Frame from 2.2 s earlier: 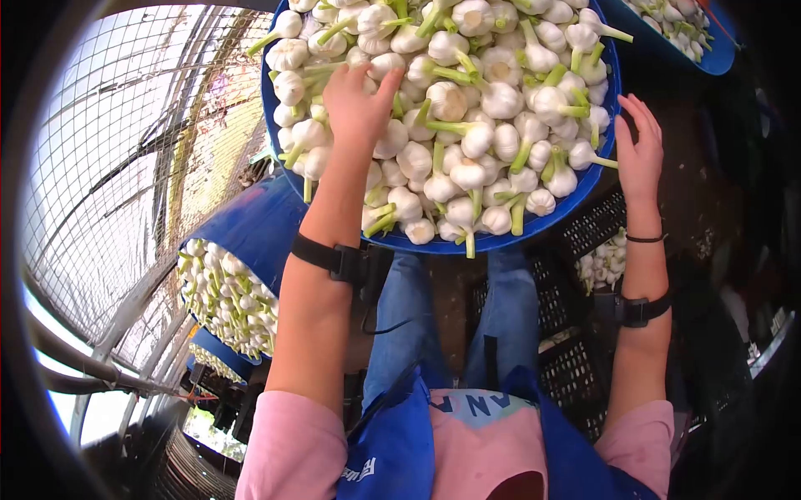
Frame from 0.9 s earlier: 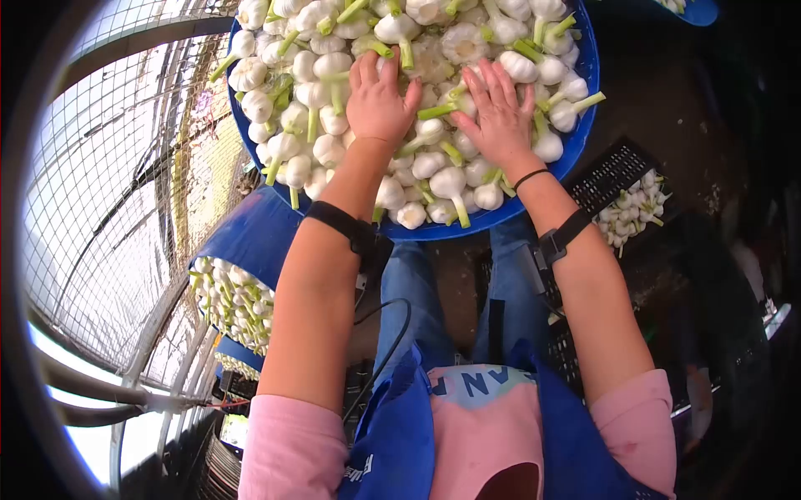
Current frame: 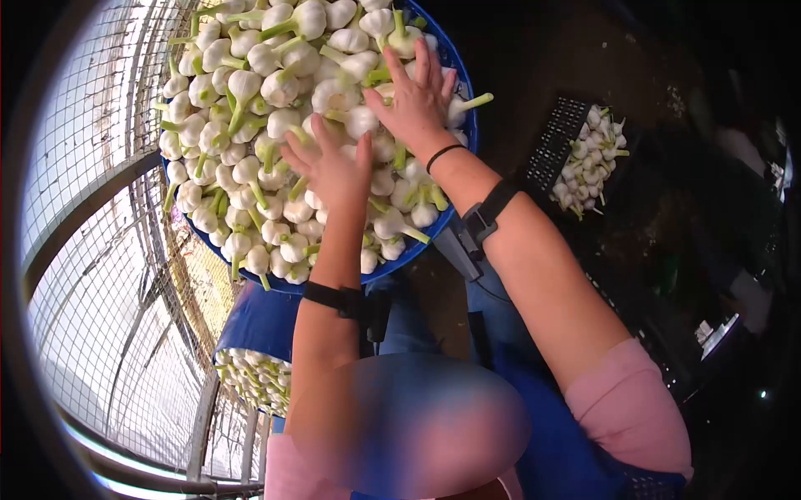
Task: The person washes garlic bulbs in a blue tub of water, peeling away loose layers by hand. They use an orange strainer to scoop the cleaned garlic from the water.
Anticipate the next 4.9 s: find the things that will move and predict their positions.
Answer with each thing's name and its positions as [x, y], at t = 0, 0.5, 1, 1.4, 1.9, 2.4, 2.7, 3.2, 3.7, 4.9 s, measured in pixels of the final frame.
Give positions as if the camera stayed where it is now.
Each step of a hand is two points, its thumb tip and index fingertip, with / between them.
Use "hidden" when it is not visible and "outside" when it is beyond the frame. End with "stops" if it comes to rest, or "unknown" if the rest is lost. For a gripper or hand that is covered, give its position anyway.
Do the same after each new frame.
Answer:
left hand: [369, 137]/[316, 117] [373, 152]/[338, 123] [375, 157]/[341, 129] [364, 147]/[333, 123] [309, 31]/[259, 12] [312, 19]/[272, 13] [334, 77]/[290, 73] [354, 92]/[311, 69] [324, 101]/[308, 83] [219, 160]/[192, 146]
right hand: [369, 95]/[389, 49] [383, 115]/[398, 73] [385, 149]/[405, 99] [398, 137]/[405, 88] [317, 36]/outside [330, 40]/outside [375, 96]/[393, 40] [381, 101]/[402, 59] [377, 97]/[379, 66] [289, 96]/[284, 48]

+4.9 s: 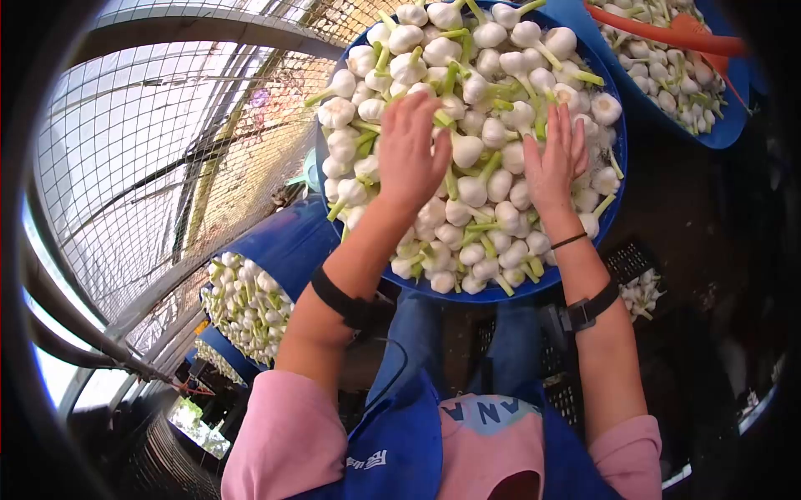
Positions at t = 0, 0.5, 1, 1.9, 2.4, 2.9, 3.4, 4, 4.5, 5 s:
left hand: [446, 134]/[436, 101] [394, 113]/[371, 91] [401, 165]/[381, 138] [391, 189]/[376, 161] [405, 212]/[384, 190] [413, 213]/[386, 183] [447, 225]/[437, 200] [442, 226]/[443, 205] [388, 194]/[373, 180] [401, 183]/[385, 172]
right hand: [522, 136]/[549, 102] [395, 81]/[403, 39] [401, 152]/[395, 118] [404, 204]/[406, 175] [415, 212]/[416, 190] [420, 234]/[412, 213] [473, 196]/[485, 172] [461, 204]/[474, 173] [466, 192]/[472, 178] [459, 214]/[467, 192]

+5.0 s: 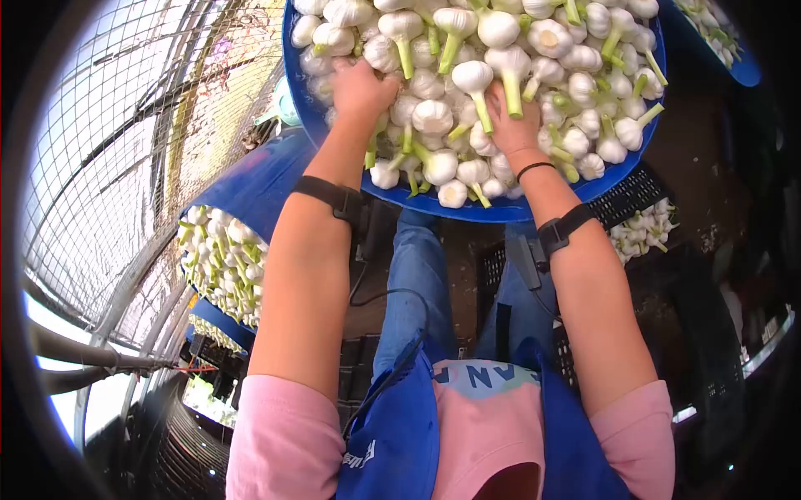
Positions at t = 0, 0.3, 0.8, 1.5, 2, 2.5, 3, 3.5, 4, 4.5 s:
left hand: [399, 77]/[375, 69] [465, 125]/[436, 99] [449, 70]/[391, 37] [410, 67]/[371, 39] outside [390, 97]/[371, 85] [364, 74]/[369, 84] [335, 50]/[310, 37] [330, 54]/[308, 45] [329, 60]/[311, 47]
right hand: [477, 112]/[485, 86] [465, 149]/[481, 106] [564, 117]/[586, 82] outside outside [469, 81]/[469, 61] [452, 35]/[456, 28] [474, 64]/[475, 56] [466, 40]/[466, 33] [466, 40]/[465, 32]

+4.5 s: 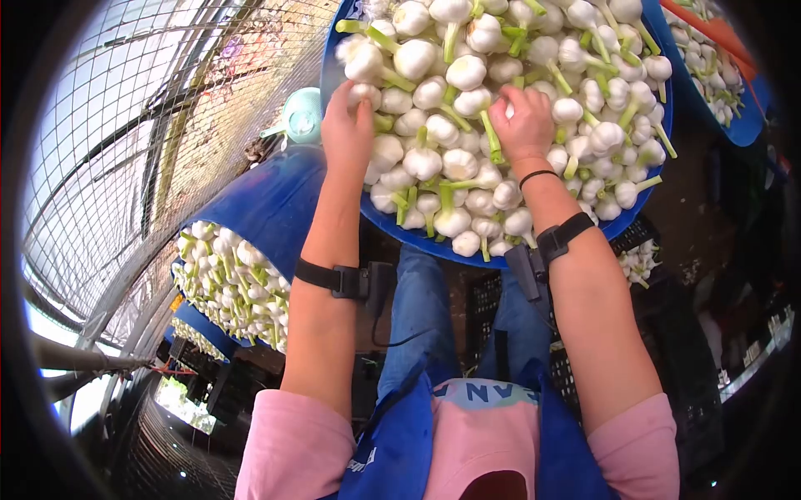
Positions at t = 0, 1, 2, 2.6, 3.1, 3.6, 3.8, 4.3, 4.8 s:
garlic bulb with green stem: hidden hidden hidden [517, 203] [554, 237] hidden hidden hidden hidden
left hand: [370, 102]/[351, 84] [485, 157]/[467, 112] [487, 216]/[465, 175] [524, 220]/[515, 188] [558, 253]/[551, 225] [639, 94]/[626, 42] [627, 105]/[616, 50] [653, 70]/[655, 38] [635, 78]/[636, 75]
right hand: [501, 102]/[501, 95] [539, 167]/[550, 137] [493, 213]/[515, 176] [529, 238]/[540, 215] [558, 256]/[567, 230] [644, 113]/[674, 101] [623, 112]/[660, 98] [618, 98]/[643, 85] [579, 185]/[613, 160]

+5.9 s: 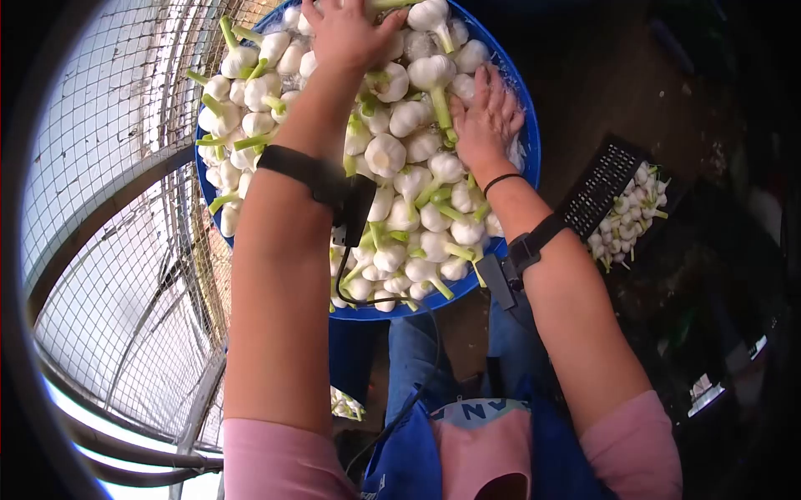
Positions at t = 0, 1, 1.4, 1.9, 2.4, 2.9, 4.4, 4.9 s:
left hand: [402, 15]/outside [375, 211]/[357, 181] [411, 246]/[425, 208] [488, 101]/[415, 64] [447, 79]/[380, 63] [456, 70]/[403, 56] outside outside
right hand: [452, 104]/[480, 69] [420, 262]/[418, 251] [495, 258]/[489, 250] [626, 211]/[635, 191] [665, 183]/[673, 164] unknown

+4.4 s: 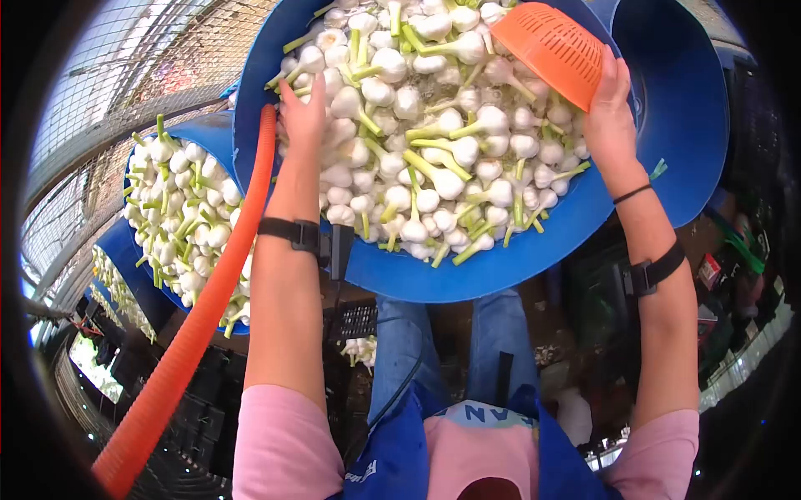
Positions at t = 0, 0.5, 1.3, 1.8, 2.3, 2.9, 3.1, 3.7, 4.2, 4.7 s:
orange plastic strainer: [551, 52] [517, 53] [552, 81] [549, 93] [522, 14] [501, 144] [577, 154] [539, 91] [587, 140] [522, 79]
left hand: [323, 77]/[280, 81] [361, 82]/[370, 89] [370, 154]/[345, 176] [371, 151]/[366, 140] [367, 28]/[333, 28] [384, 182]/[358, 141] [389, 186]/[376, 159] [434, 181]/[428, 171] [357, 183]/[351, 170] [316, 124]/[320, 134]
right hand: [597, 98]/[611, 48] [521, 89]/[537, 53] [589, 134]/[600, 80] [544, 138]/[568, 105] [527, 42]/outside [547, 205]/[567, 138] [594, 218]/[636, 174] [560, 140]/[596, 102] [608, 203]/[652, 157] [525, 115]/[554, 81]

